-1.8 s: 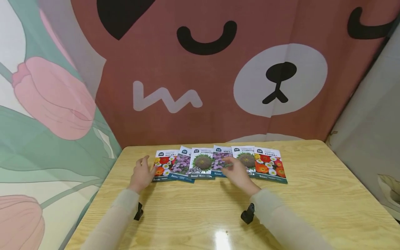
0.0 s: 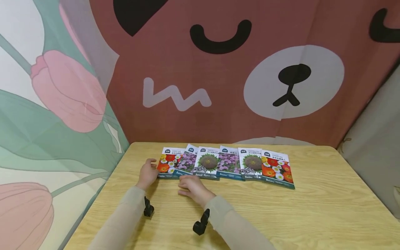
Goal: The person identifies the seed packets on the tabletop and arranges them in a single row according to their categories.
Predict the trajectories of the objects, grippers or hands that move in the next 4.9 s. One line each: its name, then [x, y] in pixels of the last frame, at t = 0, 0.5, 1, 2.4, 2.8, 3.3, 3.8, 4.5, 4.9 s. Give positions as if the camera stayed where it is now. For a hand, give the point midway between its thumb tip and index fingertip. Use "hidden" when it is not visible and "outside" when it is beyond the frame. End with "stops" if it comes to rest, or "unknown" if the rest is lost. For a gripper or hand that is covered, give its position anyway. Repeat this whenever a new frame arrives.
red poppy seed packet: [170, 162] [166, 165] [160, 167] [167, 189] [165, 197] [164, 200] stops
left hand: [157, 166] [155, 168] [150, 168] [154, 191] [152, 197] [151, 201] stops
right hand: [181, 180] [182, 181] [179, 182] [182, 193] [179, 200] [178, 204] stops

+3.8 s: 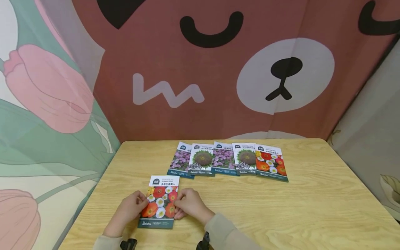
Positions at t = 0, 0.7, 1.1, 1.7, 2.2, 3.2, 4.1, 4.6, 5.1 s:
left hand: [148, 203] [148, 204] [148, 203] [148, 202] [159, 191] [215, 168] [254, 165] [261, 168] [260, 169]
right hand: [176, 204] [176, 204] [176, 204] [174, 205] [186, 194] [254, 158] [285, 167] [287, 168] [286, 171]

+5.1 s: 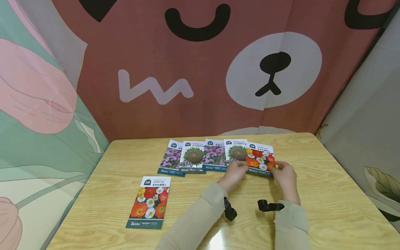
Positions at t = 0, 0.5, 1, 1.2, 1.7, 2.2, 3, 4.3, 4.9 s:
red poppy seed packet: [261, 159] [259, 159] [250, 160] [246, 161] [237, 170] [227, 178] [204, 188] [184, 200] [184, 202]
left hand: [250, 165] [247, 167] [237, 167] [233, 168] [221, 177] [213, 188] [191, 176] [172, 187] [171, 189]
right hand: [276, 166] [277, 166] [266, 167] [263, 167] [256, 164] [243, 167] [222, 175] [201, 191] [201, 192]

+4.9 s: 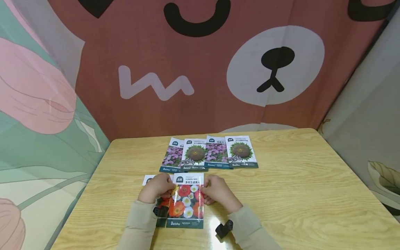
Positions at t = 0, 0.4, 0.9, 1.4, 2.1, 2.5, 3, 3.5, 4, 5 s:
purple flower seed packet: [174, 155] [174, 155] [174, 155] [174, 155] [174, 155] [174, 155] [174, 155] [173, 157] [172, 154] [178, 148]
left hand: [173, 188] [173, 189] [174, 189] [174, 188] [165, 166] [163, 161] [163, 162] [162, 161] [162, 158] [167, 151]
right hand: [204, 190] [203, 191] [203, 192] [204, 192] [200, 185] [193, 178] [186, 175] [184, 173] [183, 174] [190, 161]

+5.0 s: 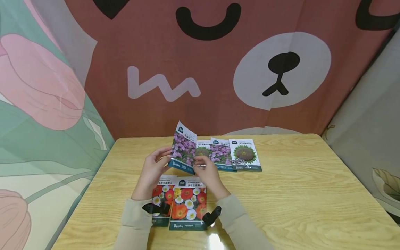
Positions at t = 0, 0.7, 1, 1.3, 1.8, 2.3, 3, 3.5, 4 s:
purple flower seed packet: [184, 149] [201, 156] [206, 162] [210, 165] [218, 173] [222, 182] [224, 195] [225, 200] [225, 201]
left hand: [172, 152] [183, 162] [189, 167] [193, 171] [202, 180] [209, 188] [210, 200] [210, 204] [210, 207]
right hand: [195, 162] [218, 150] [228, 148] [233, 149] [237, 155] [241, 161] [240, 171] [240, 175] [239, 178]

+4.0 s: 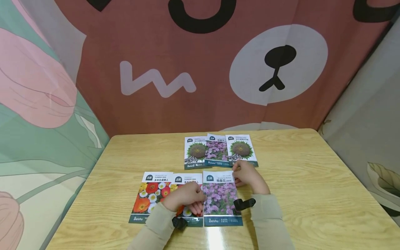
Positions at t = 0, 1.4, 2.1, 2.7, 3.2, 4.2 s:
left hand: [206, 204] [206, 204] [206, 179] [202, 157] [206, 154] [207, 154]
right hand: [236, 174] [233, 173] [233, 164] [223, 162] stops

